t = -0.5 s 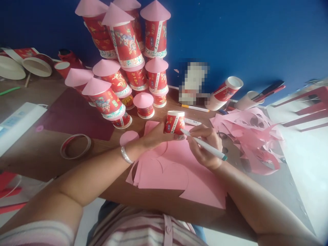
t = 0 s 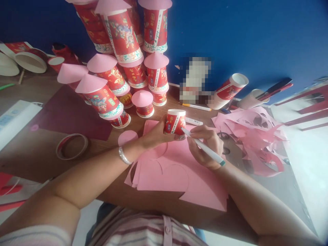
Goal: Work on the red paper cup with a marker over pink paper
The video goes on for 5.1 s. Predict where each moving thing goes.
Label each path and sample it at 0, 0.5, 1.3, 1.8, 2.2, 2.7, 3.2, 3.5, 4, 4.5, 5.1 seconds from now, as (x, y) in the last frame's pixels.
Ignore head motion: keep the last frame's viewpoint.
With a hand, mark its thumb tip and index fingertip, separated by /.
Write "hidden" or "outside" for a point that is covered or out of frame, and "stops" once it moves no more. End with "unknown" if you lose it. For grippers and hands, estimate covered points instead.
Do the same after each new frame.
white marker with teal end: (204, 147) (203, 149) (201, 148) (202, 146) (201, 148) (201, 151) (200, 149) stops
left hand: (191, 140)/(182, 131) (191, 140)/(181, 131) (189, 140)/(181, 130) (189, 141)/(179, 125) (190, 139)/(179, 126) (188, 139)/(178, 123) (190, 141)/(179, 123) (190, 142)/(181, 121) (189, 142)/(179, 121) (187, 140)/(179, 124) (189, 139)/(181, 129)

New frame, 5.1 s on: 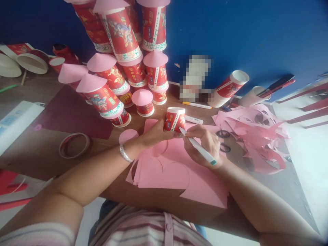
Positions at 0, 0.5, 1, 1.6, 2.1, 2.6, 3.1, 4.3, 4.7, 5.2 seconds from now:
left hand: (188, 137)/(181, 127) (188, 137)/(180, 128) (184, 136)/(178, 121) (185, 137)/(178, 121) (186, 137)/(179, 121) (185, 137)/(178, 121) (181, 132)/(178, 123) (181, 135)/(183, 125) (180, 129)/(179, 118) (179, 129)/(179, 118)
right hand: (186, 134)/(185, 140) (187, 133)/(185, 139) (187, 134)/(186, 140) (185, 134)/(184, 139) (186, 134)/(185, 140) (185, 135)/(184, 140) (188, 135)/(186, 139) (183, 140)/(184, 140) stops

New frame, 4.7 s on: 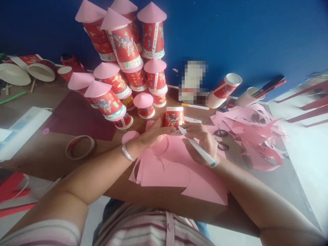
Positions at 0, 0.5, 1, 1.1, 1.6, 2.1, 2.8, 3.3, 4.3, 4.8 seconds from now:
left hand: (179, 129)/(178, 119) (178, 129)/(178, 119) (181, 133)/(178, 125) (181, 132)/(178, 124) (181, 133)/(180, 123) (181, 135)/(179, 122) (180, 135)/(180, 123) (181, 134)/(179, 123) (180, 134)/(179, 124) (182, 135)/(179, 126)

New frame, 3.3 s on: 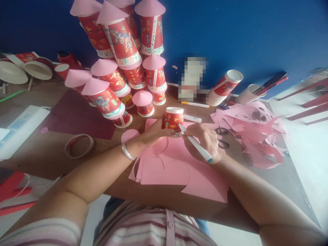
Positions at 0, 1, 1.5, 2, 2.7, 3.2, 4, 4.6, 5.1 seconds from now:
left hand: (180, 132)/(178, 121) (180, 133)/(178, 122) (181, 133)/(178, 124) (181, 133)/(180, 119) (181, 138)/(178, 118) (183, 134)/(177, 122) (183, 134)/(178, 128) (181, 132)/(179, 126) (178, 129)/(178, 121)

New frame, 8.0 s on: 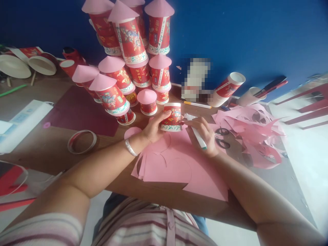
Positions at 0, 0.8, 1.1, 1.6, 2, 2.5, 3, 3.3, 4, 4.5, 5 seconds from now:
short red paper cup: (171, 117) (171, 118) (173, 121) (178, 127) (178, 128) (181, 131) (180, 133) stops
white marker with teal end: (196, 133) (196, 123) (196, 122) (198, 120) (195, 118) (194, 119) (193, 120) (192, 118) (201, 115) (214, 122) (212, 120)
left hand: (171, 110)/(178, 115) (168, 110)/(175, 111) (170, 115)/(172, 111) (181, 130)/(181, 118) (180, 136)/(184, 116) (178, 138)/(183, 119) (177, 123)/(176, 115) (177, 120)/(175, 113) (178, 120)/(179, 115) (172, 117)/(176, 118) (174, 115)/(176, 115)
right hand: (188, 128)/(181, 124) (188, 120)/(188, 112) (190, 120)/(189, 112) (194, 123)/(190, 109) (197, 121)/(189, 109) (195, 122)/(186, 110) (194, 119)/(185, 111) (192, 122)/(186, 112) (197, 119)/(197, 107) (201, 113)/(197, 114) (200, 114)/(201, 119)

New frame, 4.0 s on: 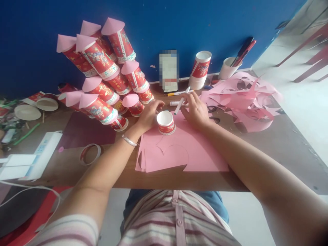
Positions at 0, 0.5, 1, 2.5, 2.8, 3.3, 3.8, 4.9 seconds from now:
white marker with teal end: (182, 101) (191, 102) (187, 101) (176, 109) stops
white marker with yellow end: (179, 93) (179, 93) (179, 93) (179, 93) (179, 93) (178, 95) (176, 97) (186, 91)
yellow marker cap: (171, 94) (171, 94) (171, 94) (171, 94) (171, 94) (171, 95) (163, 101) (163, 111)
left hand: (165, 113)/(165, 108) (161, 113)/(165, 112) (162, 110)/(165, 109) (163, 111)/(164, 110) (163, 111)/(168, 107) (161, 108)/(166, 106) (165, 103)/(167, 100) (151, 118)/(161, 108)
right hand: (183, 106)/(178, 96) (179, 99)/(179, 102) (178, 100)/(183, 105) (186, 101)/(184, 104) (190, 99)/(185, 101) (185, 93)/(182, 97) (176, 97)/(179, 97) (192, 82)/(187, 90)

